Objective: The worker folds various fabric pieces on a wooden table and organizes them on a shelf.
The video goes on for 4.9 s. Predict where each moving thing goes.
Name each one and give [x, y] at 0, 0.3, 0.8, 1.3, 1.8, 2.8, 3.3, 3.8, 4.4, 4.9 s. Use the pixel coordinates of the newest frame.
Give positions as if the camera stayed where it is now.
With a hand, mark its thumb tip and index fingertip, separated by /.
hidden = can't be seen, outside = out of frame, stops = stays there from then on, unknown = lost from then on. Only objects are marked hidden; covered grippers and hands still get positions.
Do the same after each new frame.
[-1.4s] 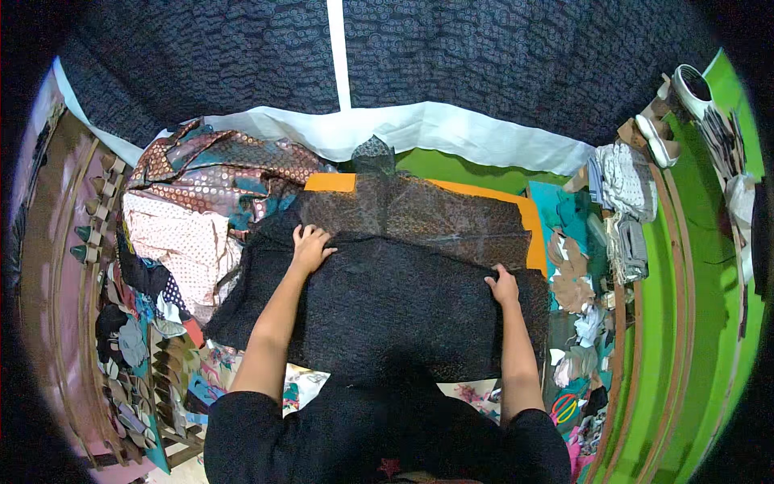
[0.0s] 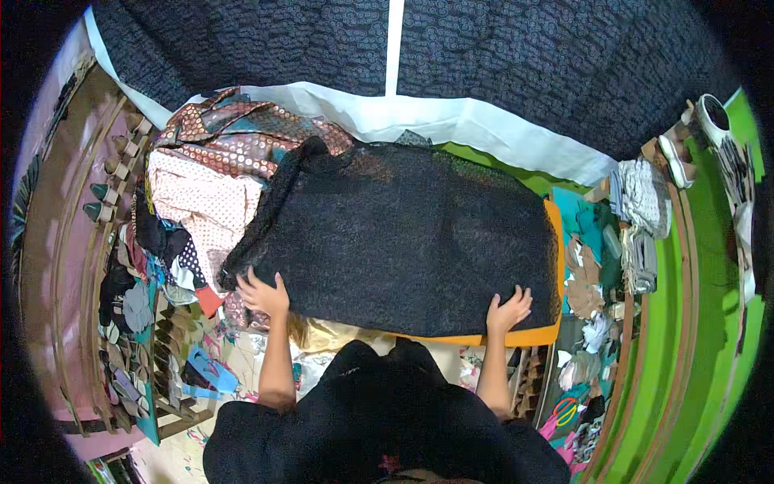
black mesh fabric: [399, 240] [389, 241] [392, 254] [396, 263] [376, 267] [361, 270] [395, 251] [512, 69] [427, 239] [430, 233]
left hand: [278, 275]/[251, 272] [295, 284]/[287, 287] [344, 305]/[357, 299] [373, 332]/[378, 331] [359, 356]/[367, 349] [337, 353]/[338, 342] [269, 223]/[265, 209] outside [318, 267]/[312, 263] [343, 216]/[329, 212]
right hand: [499, 297]/[521, 288] [492, 313]/[512, 327] [466, 333]/[464, 332] [511, 299]/[529, 299] [421, 206]/[431, 164] [418, 209]/[427, 211] [469, 184]/[461, 169] [603, 132]/[604, 123] [504, 318]/[506, 302] [502, 238]/[511, 246]

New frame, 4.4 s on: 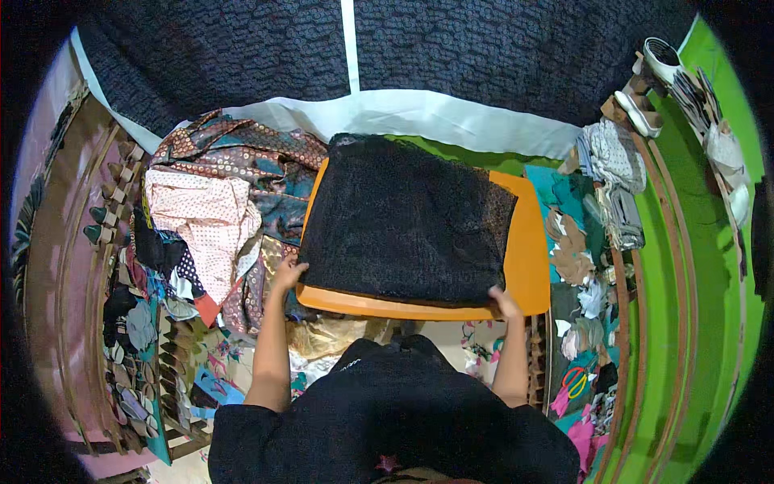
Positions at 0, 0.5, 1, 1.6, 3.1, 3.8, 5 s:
black mesh fabric: [405, 224] [407, 217] [399, 224] [419, 256] [407, 248] [402, 239] [421, 230]
left hand: [307, 262]/[301, 260] [325, 211]/[313, 210] [310, 218]/[307, 213] [331, 244]/[333, 244] [328, 265]/[330, 264] [321, 189]/[323, 190] [454, 275]/[450, 237]
right hand: [489, 290]/[492, 277] [475, 212]/[488, 223] [466, 231]/[477, 231] [497, 299]/[507, 296] [488, 259]/[497, 257] [451, 235]/[464, 225] [478, 196]/[488, 190]

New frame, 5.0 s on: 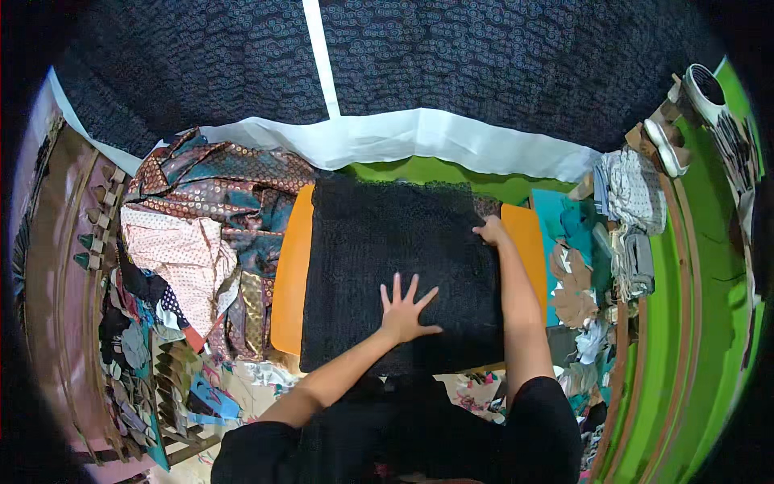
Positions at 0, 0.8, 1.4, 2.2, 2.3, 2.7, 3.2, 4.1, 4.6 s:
black mesh fabric: [402, 272] [401, 277] [404, 280] [398, 295] [401, 294] [398, 321] [407, 336] [418, 296] [423, 287]
left hand: [434, 330]/[431, 288] [428, 332]/[425, 296] [357, 280]/[350, 255] [308, 371]/[322, 331] [308, 365]/[323, 330] [297, 368]/[308, 345] [343, 339]/[370, 332] [335, 318]/[328, 303] [407, 296]/[396, 261]
right hand: [468, 228]/[480, 220] [449, 210]/[457, 197] [440, 273]/[451, 248] [447, 363]/[426, 345] [453, 358]/[428, 344] [450, 373]/[449, 358] [462, 400]/[465, 386] [456, 265]/[466, 253] [452, 278]/[469, 256]

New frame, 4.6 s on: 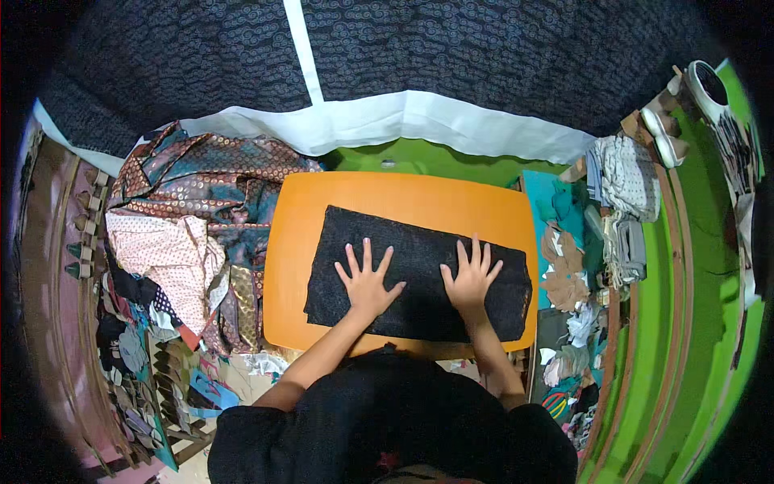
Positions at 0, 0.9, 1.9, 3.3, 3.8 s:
black mesh fabric: [418, 276] [415, 277] [374, 245] [371, 268] [368, 271]
left hand: [402, 285]/[391, 250] [341, 276]/[331, 274] [373, 329]/[376, 323] [312, 318]/[341, 289] [312, 311]/[338, 298]
right hand: [448, 266]/[466, 244] [441, 268]/[462, 242] [406, 304]/[422, 281] [436, 296]/[409, 283] [427, 290]/[407, 286]

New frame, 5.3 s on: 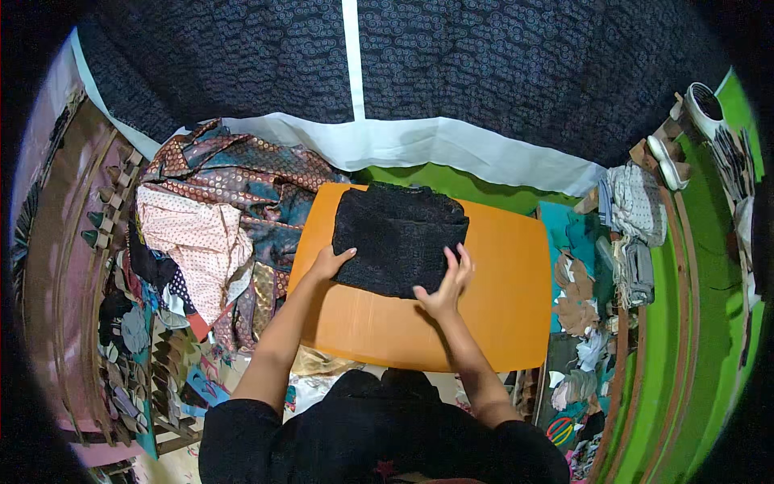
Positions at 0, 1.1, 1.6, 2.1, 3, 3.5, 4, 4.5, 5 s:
black mesh fabric: [399, 240] [400, 301] [393, 295] [394, 293] [396, 293] [389, 284] [390, 322] [391, 322] [400, 317]
left hand: [355, 251]/[351, 243] [347, 361]/[360, 332] [345, 326]/[334, 305] [388, 313]/[383, 285] [348, 282]/[340, 273] [320, 293]/[330, 274] [380, 335]/[400, 320] [374, 337]/[385, 331] [349, 308]/[362, 313]
right hand: [417, 280]/[453, 248] [410, 281]/[410, 255] [399, 265]/[411, 237] [398, 284]/[415, 257] [442, 303]/[455, 286] [396, 325]/[392, 317] [386, 367]/[379, 358] [384, 349]/[379, 334] [407, 311]/[396, 302]

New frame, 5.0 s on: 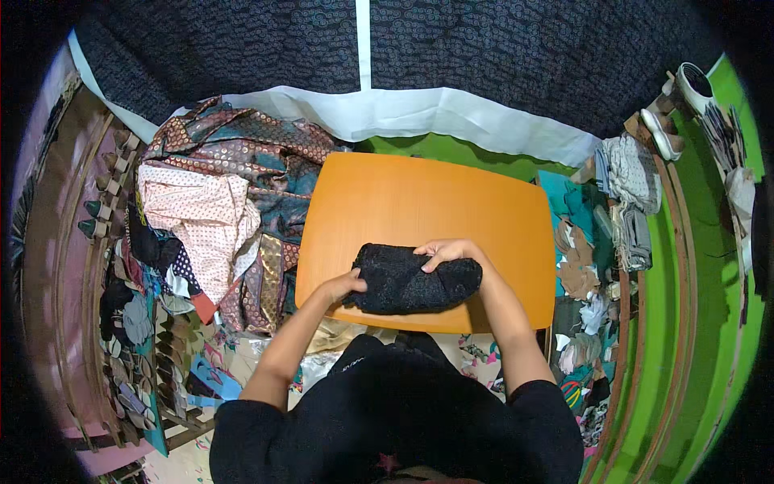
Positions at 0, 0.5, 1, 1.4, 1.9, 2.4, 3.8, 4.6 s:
black mesh fabric: [414, 278] [407, 276] [412, 283] [408, 274] [420, 282] [431, 293] [644, 225] [643, 223]
left hand: [363, 272]/[374, 279] [369, 265]/[366, 263] [374, 274]/[370, 273] [422, 276]/[423, 253] [440, 274]/[413, 249] [439, 283]/[435, 276] [652, 202]/[643, 208] [652, 193]/[648, 193]
right hand: [422, 271]/[409, 264] [453, 291]/[446, 258] [459, 278]/[464, 293] [448, 266]/[462, 286] [460, 263]/[475, 278] [478, 274]/[499, 274] [670, 235]/[661, 229] [663, 241]/[656, 234]

